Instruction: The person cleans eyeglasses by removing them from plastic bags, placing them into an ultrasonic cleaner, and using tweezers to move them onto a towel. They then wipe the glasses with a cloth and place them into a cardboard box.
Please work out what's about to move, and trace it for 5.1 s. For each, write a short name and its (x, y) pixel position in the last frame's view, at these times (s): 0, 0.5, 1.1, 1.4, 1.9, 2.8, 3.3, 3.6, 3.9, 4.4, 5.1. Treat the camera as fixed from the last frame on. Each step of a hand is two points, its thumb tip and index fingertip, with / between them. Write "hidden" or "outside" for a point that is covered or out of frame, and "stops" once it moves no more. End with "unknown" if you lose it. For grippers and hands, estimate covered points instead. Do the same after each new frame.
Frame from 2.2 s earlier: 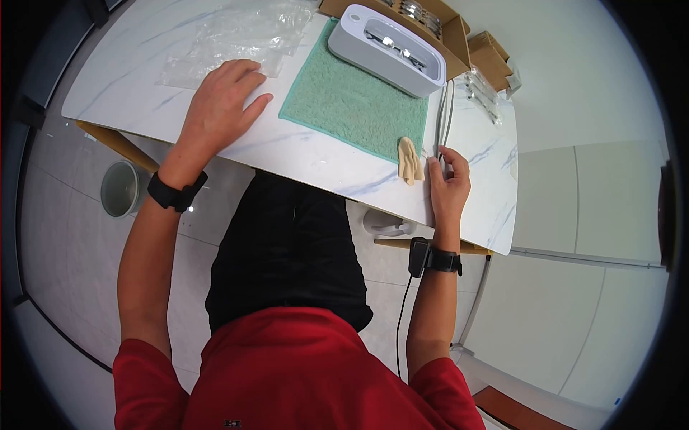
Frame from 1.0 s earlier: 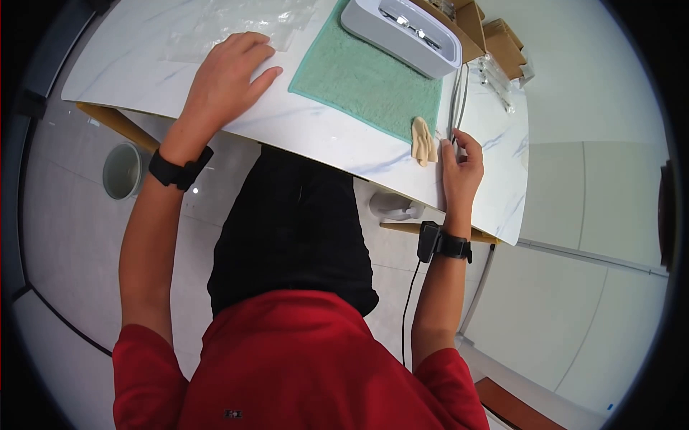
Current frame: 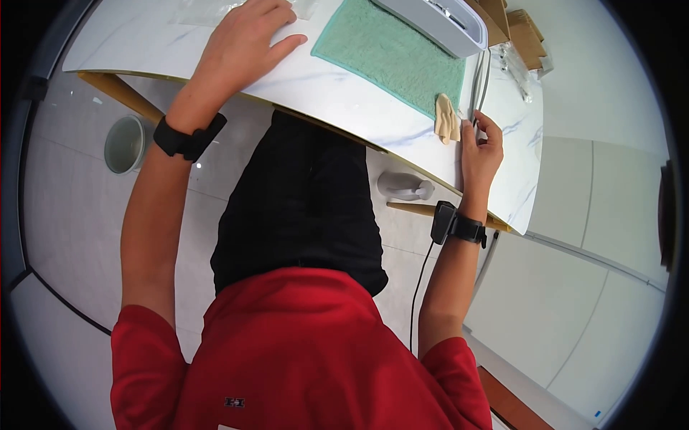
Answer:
left hand: (293, 35)/(286, 18) (294, 51)/(286, 33) (289, 49)/(286, 32) (291, 48)/(286, 33) (289, 48)/(292, 35) (292, 48)/(293, 35) (290, 49)/(289, 33) (285, 51)/(291, 31) stops
right hand: (467, 123)/(475, 115) (466, 123)/(475, 115) (467, 124)/(475, 115) (468, 125)/(477, 115) (471, 126)/(480, 117) (471, 124)/(488, 117) stops

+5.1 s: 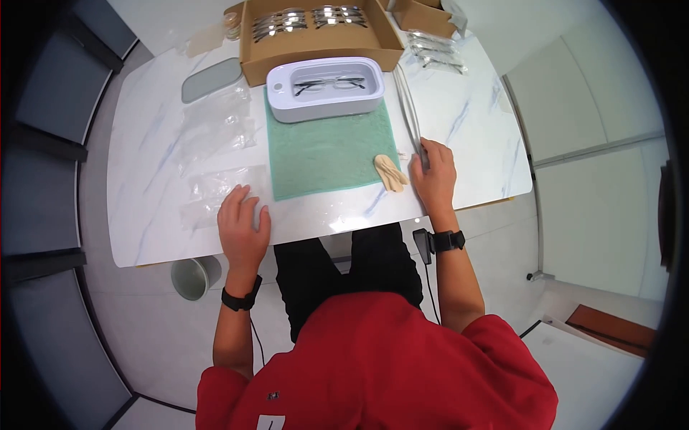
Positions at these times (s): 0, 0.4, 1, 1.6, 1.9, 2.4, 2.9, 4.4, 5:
long metal tweezers: (410, 113) (410, 113) (410, 113) (410, 113) (410, 113) (420, 112) (472, 98) (415, 73) (400, 145)
thin dark-framed eyeglasses: (329, 84) (329, 84) (329, 84) (329, 84) (329, 84) (329, 84) (329, 84) (337, 49) (338, 140)
left hand: (261, 209)/(255, 198) (258, 210)/(238, 187) (256, 208)/(242, 193) (242, 187)/(233, 177) (291, 202)/(282, 176) (334, 221)/(332, 186) (289, 223)/(272, 196) (282, 223)/(263, 204) (281, 225)/(264, 205)
right hand: (419, 157)/(424, 141) (417, 156)/(420, 141) (420, 157)/(423, 140) (422, 156)/(430, 138) (417, 151)/(428, 137) (433, 151)/(438, 142) (471, 158)/(470, 146) (466, 106)/(462, 89) (458, 160)/(451, 142)

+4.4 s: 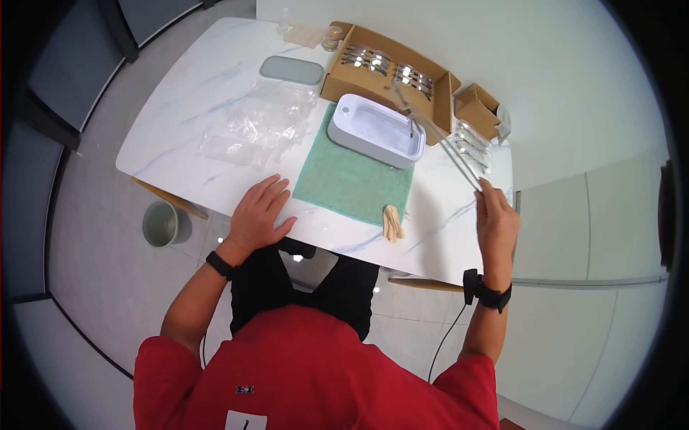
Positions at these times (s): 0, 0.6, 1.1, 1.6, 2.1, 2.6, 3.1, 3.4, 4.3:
long metal tweezers: (453, 155) (416, 202) (481, 113) (460, 110) (451, 105) (446, 109) (445, 107) (446, 98) (441, 95)
thin dark-framed eyeglasses: (406, 107) (368, 177) stops
right hand: (480, 194)/(482, 181) (456, 232)/(457, 215) (499, 139)/(505, 133) (475, 126)/(478, 125) (472, 121)/(474, 120) (468, 124)/(474, 124) (469, 123)/(470, 122) (470, 115)/(471, 113) (470, 111)/(470, 113)

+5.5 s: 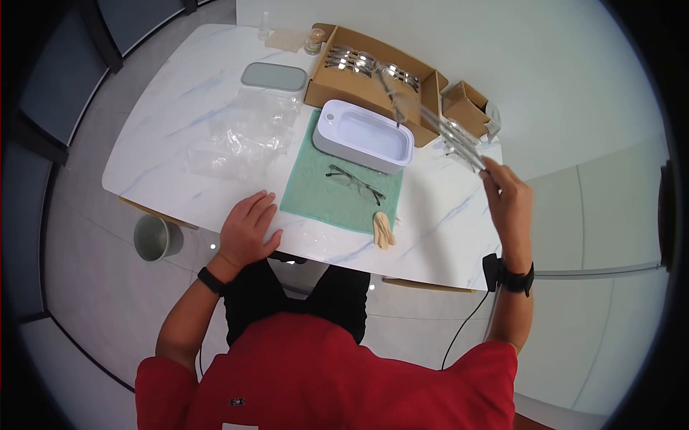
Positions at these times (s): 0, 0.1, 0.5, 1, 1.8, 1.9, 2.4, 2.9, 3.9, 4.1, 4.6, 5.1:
long metal tweezers: (446, 132) (440, 151) (435, 166) (458, 175) (434, 176) (434, 177) (434, 178) (432, 179) (432, 181) (430, 186) (429, 192) (429, 192)
thin dark-framed eyeglasses: (355, 183) (355, 183) (355, 183) (355, 183) (355, 183) (355, 183) (355, 183) (355, 183) (359, 183) (355, 180) (339, 194) (335, 198)
thin dark-framed eyeglasses: (389, 92) (379, 117) (369, 140) stops
small beige wiping cloth: (382, 230) (382, 230) (382, 230) (382, 230) (382, 230) (382, 230) (382, 230) (382, 230) (382, 230) (382, 230) (381, 222) (388, 213)
left hand: (277, 230)/(272, 207) (277, 230)/(272, 207) (276, 230)/(273, 207) (278, 228)/(277, 208) (326, 155)/(338, 123) (324, 153)/(335, 120) (321, 142)/(330, 114) (325, 142)/(330, 117) (339, 184)/(343, 174) (336, 189)/(336, 182) (317, 206)/(315, 207) (316, 215)/(314, 209)
right hand: (486, 174)/(487, 159) (475, 185)/(475, 171) (470, 191)/(471, 177) (453, 205)/(460, 199) (438, 207)/(437, 207) (437, 207)/(436, 207) (436, 207)/(435, 209) (435, 207)/(434, 208) (439, 206)/(439, 206) (437, 206)/(439, 203) (386, 234)/(393, 217) (389, 216)/(391, 204)

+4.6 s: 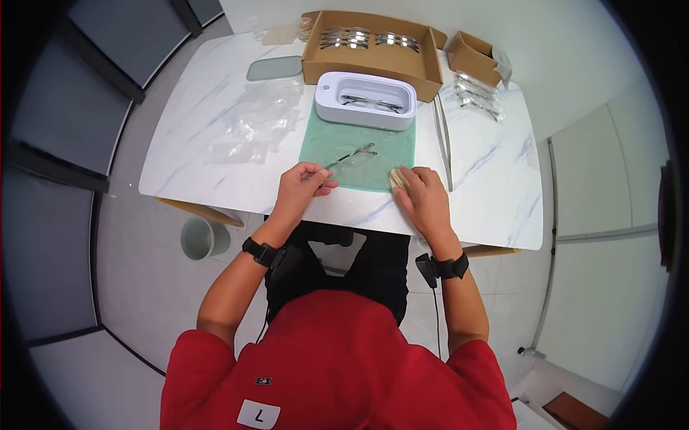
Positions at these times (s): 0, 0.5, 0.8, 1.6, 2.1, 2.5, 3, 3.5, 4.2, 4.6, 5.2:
thin dark-framed eyeglasses: (350, 158) (345, 162) (343, 160) (349, 159) (353, 153) (354, 146) (351, 147) (335, 144) (334, 140) (333, 147) (344, 151)
small beige wiping cloth: (397, 180) (401, 168) (360, 156) (377, 137) (365, 152) (381, 147) (347, 159) (353, 166) (332, 178) (350, 175) (345, 172)
left hand: (325, 170)/(325, 172) (326, 179)/(324, 173) (329, 177)/(328, 173) (327, 176)/(329, 174) (329, 177)/(332, 179) (324, 173)/(329, 173) (323, 173)/(327, 174) (309, 169)/(316, 169) (316, 170)/(323, 170) stops
right hand: (401, 189)/(404, 169) (398, 168)/(396, 155) (364, 163)/(356, 151) (380, 146)/(379, 137) (370, 165)/(364, 153) (384, 157)/(380, 147) (356, 170)/(346, 160) (361, 176)/(351, 166) (341, 188)/(330, 179) (353, 179)/(346, 168) (348, 179)/(342, 166)

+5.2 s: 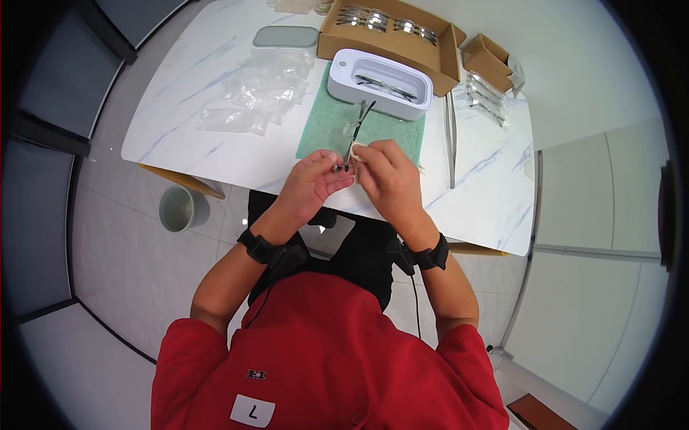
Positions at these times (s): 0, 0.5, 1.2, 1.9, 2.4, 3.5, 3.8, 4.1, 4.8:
thin dark-framed eyeglasses: (355, 133) (352, 137) (357, 147) (354, 158) (351, 160) (349, 161) (348, 162) (347, 162) (347, 170)
small beige wiping cloth: (355, 155) (349, 160) (354, 164) (352, 174) (354, 175) (354, 175) (353, 175) (353, 178) (354, 190)
left hand: (329, 154)/(336, 158) (328, 161)/(334, 163) (331, 168)/(336, 173) (328, 170)/(331, 177) (328, 172)/(332, 179) (326, 171)/(332, 178) (327, 172)/(331, 179) (326, 172)/(332, 179) (325, 177)/(331, 185)
right hand: (361, 163)/(359, 150) (356, 170)/(351, 156) (362, 165)/(354, 152) (357, 173)/(351, 160) (357, 175)/(352, 160) (354, 176)/(352, 161) (354, 177)/(352, 162) (354, 179)/(352, 164) (353, 188)/(354, 172)

